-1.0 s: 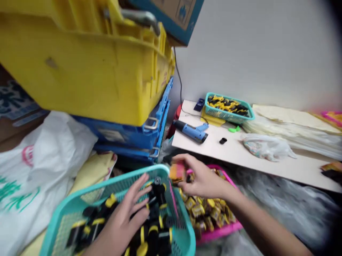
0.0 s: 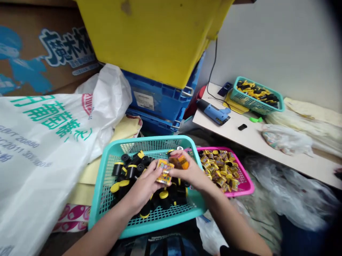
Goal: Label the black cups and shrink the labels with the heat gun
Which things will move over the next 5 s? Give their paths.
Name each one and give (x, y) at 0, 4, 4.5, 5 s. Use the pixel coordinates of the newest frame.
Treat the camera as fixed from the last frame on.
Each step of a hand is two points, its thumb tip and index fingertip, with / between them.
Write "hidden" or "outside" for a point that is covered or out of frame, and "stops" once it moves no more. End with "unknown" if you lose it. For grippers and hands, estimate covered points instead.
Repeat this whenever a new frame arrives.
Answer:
stack of orange labels: (182, 162) (232, 122) stops
bunch of colorful label sleeves: (165, 173) (149, 177) (149, 177) (158, 165)

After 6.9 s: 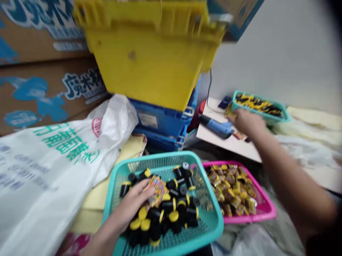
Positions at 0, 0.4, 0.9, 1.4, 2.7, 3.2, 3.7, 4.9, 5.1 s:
bunch of colorful label sleeves: (156, 191) (152, 194) (145, 220) stops
colorful label sleeve: hidden hidden (155, 191) (158, 184) (153, 191) (151, 196) (154, 193) (153, 191) (151, 192)
black cup with yellow lid: hidden hidden hidden hidden (165, 189) (160, 197) (158, 193) stops
left hand: (156, 191)/(158, 187) (153, 192)/(151, 194) (156, 198)/(152, 180) (160, 187)/(155, 173) (156, 188)/(157, 184) (161, 203)/(159, 190) (158, 194)/(158, 186) (151, 190)/(153, 184) (160, 196)/(158, 185)
right hand: (227, 121)/(232, 128) (161, 187)/(162, 189) (152, 195)/(151, 179) (160, 182)/(164, 174) (164, 199)/(163, 187) (161, 200)/(155, 186) (163, 190)/(156, 181) (158, 202)/(156, 183) (161, 191)/(154, 177)

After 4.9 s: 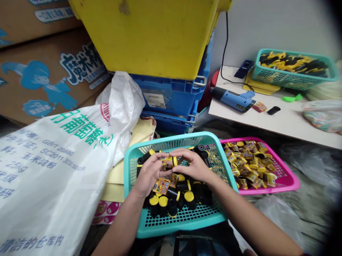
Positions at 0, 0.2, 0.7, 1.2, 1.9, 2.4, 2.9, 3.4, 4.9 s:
colorful label sleeve: (167, 163) (165, 165) (166, 165) (239, 147) hidden hidden hidden hidden hidden
black cup with yellow lid: (170, 162) (171, 164) (170, 164) (244, 146) hidden hidden hidden hidden hidden
colorful label sleeve: hidden hidden hidden (172, 177) (172, 177) (170, 172) (170, 172) (169, 166) (163, 168)
black cup with yellow lid: hidden hidden hidden hidden (191, 153) (198, 158) (187, 167) (182, 163) (174, 166)
left hand: (166, 162)/(167, 157) (175, 167)/(172, 158) (172, 164)/(170, 157) (166, 160)/(170, 153) (171, 171)/(173, 168) (166, 168)/(169, 163) (162, 176)/(162, 174) (173, 171)/(166, 155) (173, 171)/(169, 161)
right hand: (174, 173)/(170, 156) (176, 162)/(167, 152) (183, 158)/(170, 153) (243, 152)/(243, 145) (194, 166)/(189, 163) (199, 164)/(191, 159) (176, 171)/(173, 169) (168, 162)/(174, 166) (175, 167)/(170, 158)

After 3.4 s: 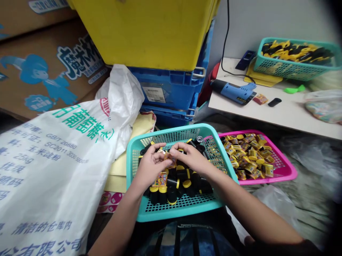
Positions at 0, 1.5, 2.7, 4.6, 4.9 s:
black cup with yellow lid: (181, 154) (173, 156) hidden hidden hidden
colorful label sleeve: hidden hidden (170, 162) (171, 144) (170, 146)
left hand: (173, 161)/(165, 147) (172, 160)/(169, 151) (166, 152)/(169, 149) (171, 142)/(163, 136) (169, 144)/(159, 147)
right hand: (168, 153)/(173, 157) (174, 156)/(170, 149) (264, 148)/(267, 143) (216, 125)/(218, 124) (226, 126)/(229, 125)

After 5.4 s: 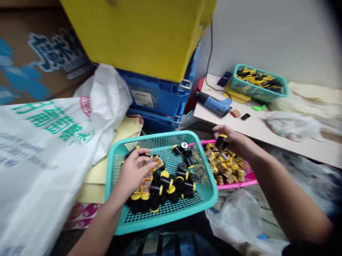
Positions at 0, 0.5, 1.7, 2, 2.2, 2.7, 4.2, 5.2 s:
black cup with yellow lid: (221, 142) (159, 156) (167, 158) (167, 153) (161, 154) (161, 156) (168, 153) (169, 150)
colorful label sleeve: (156, 164) (146, 167) (152, 163) (151, 161) (148, 159) (147, 159) (146, 154) hidden
colorful label sleeve: hidden hidden hidden hidden hidden hidden (139, 171) (147, 160)
left hand: (157, 162)/(149, 155) (145, 164)/(145, 161) (150, 160)/(148, 150) (147, 157)/(149, 154) (144, 155)/(147, 151) (144, 156)/(147, 152) (138, 166)/(140, 165) (145, 158)/(145, 156)
right hand: (220, 140)/(211, 132) (162, 155)/(161, 150) (158, 156)/(163, 163) (172, 152)/(169, 146) (165, 155)/(163, 146) (164, 156)/(162, 151) (170, 155)/(166, 150) (172, 152)/(168, 144)

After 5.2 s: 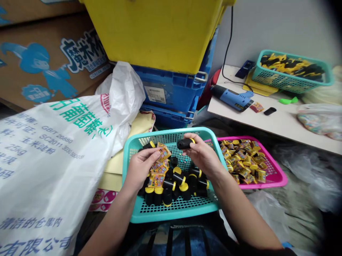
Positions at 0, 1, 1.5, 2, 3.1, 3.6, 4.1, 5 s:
black cup with yellow lid: (185, 144) (169, 159) (168, 161) (172, 161) hidden hidden hidden hidden
colorful label sleeve: (163, 154) (162, 160) (162, 162) (167, 163) hidden hidden hidden hidden
colorful label sleeve: hidden hidden hidden hidden hidden (154, 163) (154, 163) (153, 155)
left hand: (161, 151)/(161, 149) (171, 163)/(168, 153) (170, 166)/(169, 156) (164, 161)/(170, 155) (172, 160)/(171, 154) (152, 157)/(153, 152) (154, 159)/(153, 159) (154, 157)/(151, 154)
right hand: (189, 146)/(184, 138) (175, 156)/(164, 149) (174, 158)/(166, 154) (179, 158)/(168, 155) (273, 147)/(276, 147) unknown

